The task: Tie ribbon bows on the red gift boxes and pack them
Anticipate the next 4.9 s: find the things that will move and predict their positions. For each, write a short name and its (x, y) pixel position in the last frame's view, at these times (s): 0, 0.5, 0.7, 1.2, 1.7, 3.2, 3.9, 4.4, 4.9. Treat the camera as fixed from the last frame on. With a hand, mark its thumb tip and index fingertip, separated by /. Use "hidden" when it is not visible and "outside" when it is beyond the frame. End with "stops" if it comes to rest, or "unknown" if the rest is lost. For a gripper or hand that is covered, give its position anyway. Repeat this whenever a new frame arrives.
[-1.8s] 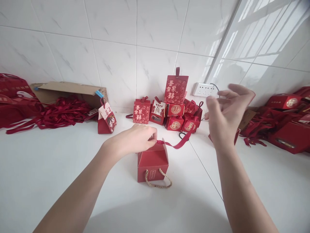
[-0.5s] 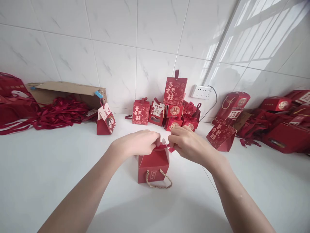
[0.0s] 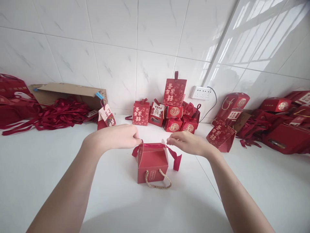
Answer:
red gift box with rope handles: (153, 164) (153, 164) (153, 164) (153, 164) (153, 164) (150, 166) (151, 168) (150, 170) (150, 171)
red satin ribbon: (154, 146) (154, 147) (153, 147) (153, 147) (153, 146) (144, 130) (156, 112) (150, 108) (152, 101)
right hand: (168, 139)/(173, 148) (165, 150)/(169, 150) (167, 149)/(168, 150) (175, 138)/(189, 142) (186, 119)/(184, 128) (143, 128)/(145, 127) (164, 109)/(163, 114) (157, 115)/(159, 124) (165, 112)/(165, 117)

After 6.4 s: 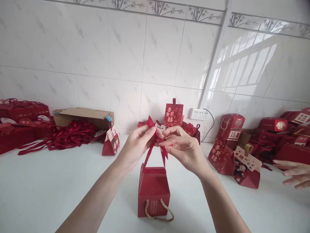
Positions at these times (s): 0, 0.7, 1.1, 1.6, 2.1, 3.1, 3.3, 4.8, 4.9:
red gift box with rope handles: (154, 193) (155, 193) (154, 193) (157, 190) (157, 188) (157, 187) (159, 187) (162, 192) (161, 192)
red satin ribbon: (155, 139) (160, 139) (160, 136) (155, 161) (155, 168) (158, 174) (159, 177) (160, 170) (159, 171)
left hand: (158, 128)/(162, 136) (163, 134)/(166, 140) (156, 129)/(161, 130) (124, 152)/(128, 151) (115, 174)/(118, 172) (149, 173)/(142, 180) (147, 174)/(138, 181) (164, 164)/(163, 168) (163, 162)/(161, 165)
right hand: (163, 146)/(161, 147) (162, 141)/(162, 140) (166, 131)/(163, 132) (186, 152)/(190, 147) (195, 172)/(197, 168) (172, 174)/(175, 183) (173, 178)/(176, 184) (161, 174)/(158, 176) (161, 174)/(159, 176)

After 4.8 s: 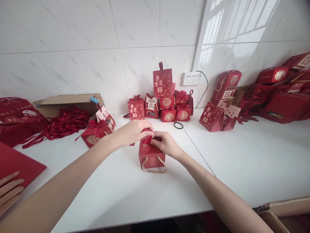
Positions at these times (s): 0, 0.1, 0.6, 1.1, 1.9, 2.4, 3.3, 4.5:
red satin ribbon: (149, 138) (149, 138) (148, 139) (151, 139) (151, 141) (149, 142) (149, 145) (158, 143)
left hand: (151, 132)/(151, 136) (151, 131)/(150, 134) (148, 142)/(148, 144) (151, 138)/(152, 143) (144, 134)/(145, 141) (145, 143)/(144, 147) (141, 146)/(136, 150) (152, 144)/(152, 145)
right hand: (151, 140)/(149, 143) (151, 140)/(149, 142) (152, 138)/(153, 139) (153, 137)/(154, 138) (159, 137)/(157, 142) (154, 137)/(165, 148) (157, 146)/(164, 148) (160, 133)/(162, 138)

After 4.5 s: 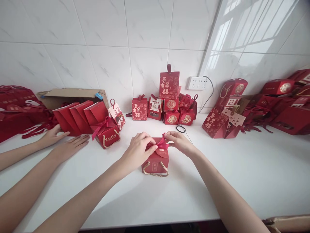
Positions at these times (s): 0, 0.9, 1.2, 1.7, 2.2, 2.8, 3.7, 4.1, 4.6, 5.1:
red gift box with rope handles: (156, 159) (160, 169) (160, 170) (161, 168) (160, 168) (160, 168) (157, 166) (160, 168) (161, 168) (166, 167)
red satin ribbon: (161, 145) (163, 156) (163, 155) (163, 154) (162, 154) (163, 156) (157, 154) (159, 156) (161, 158) (166, 156)
left hand: (155, 145)/(155, 147) (159, 154)/(160, 157) (157, 155)/(159, 157) (156, 156)/(158, 157) (156, 155)/(160, 158) (155, 156)/(158, 159) (149, 157)/(140, 164) (150, 155)/(140, 163) (147, 150)/(148, 149) (139, 160)/(137, 168)
right hand: (164, 135)/(165, 140) (163, 140)/(164, 140) (156, 139)/(156, 142) (155, 141)/(154, 135) (157, 140)/(157, 135) (160, 137)/(161, 138) (166, 155)/(174, 164) (170, 154)/(175, 164) (170, 170)/(178, 167) (182, 176)/(187, 154)

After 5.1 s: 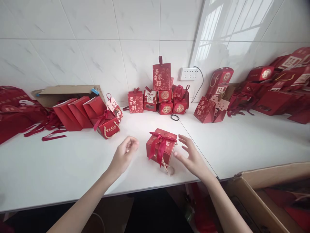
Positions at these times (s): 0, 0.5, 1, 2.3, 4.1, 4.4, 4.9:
red gift box with rope handles: (161, 147) (166, 151) (181, 162) (210, 191) hidden outside hidden
red satin ribbon: (161, 138) (166, 143) (178, 158) (202, 184) hidden outside hidden
left hand: (138, 142)/(137, 149) (156, 158)/(152, 168) (157, 150)/(156, 162) (188, 168)/(180, 164) (271, 207)/(266, 210) (272, 207)/(266, 210) (265, 205)/(263, 206)
right hand: (174, 151)/(179, 135) (171, 164)/(174, 134) (192, 184)/(191, 143) (224, 221)/(222, 163) unknown

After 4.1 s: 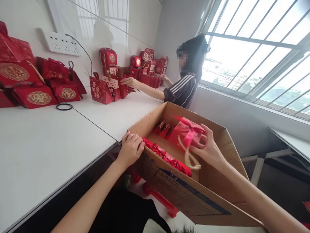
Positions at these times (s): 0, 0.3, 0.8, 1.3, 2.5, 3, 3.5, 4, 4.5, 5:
red gift box with rope handles: hidden (191, 146) (193, 148) hidden (198, 163) (195, 166) (198, 183) hidden hidden hidden
red satin ribbon: hidden (192, 141) (196, 136) hidden (199, 160) (196, 164) (199, 182) hidden hidden hidden
left hand: (142, 143)/(142, 146) (142, 143)/(142, 146) (140, 144)/(141, 145) (140, 143)/(141, 145) (141, 143)/(141, 146) (141, 144)/(141, 146) (140, 143)/(141, 146) (121, 144)/(126, 134) unknown

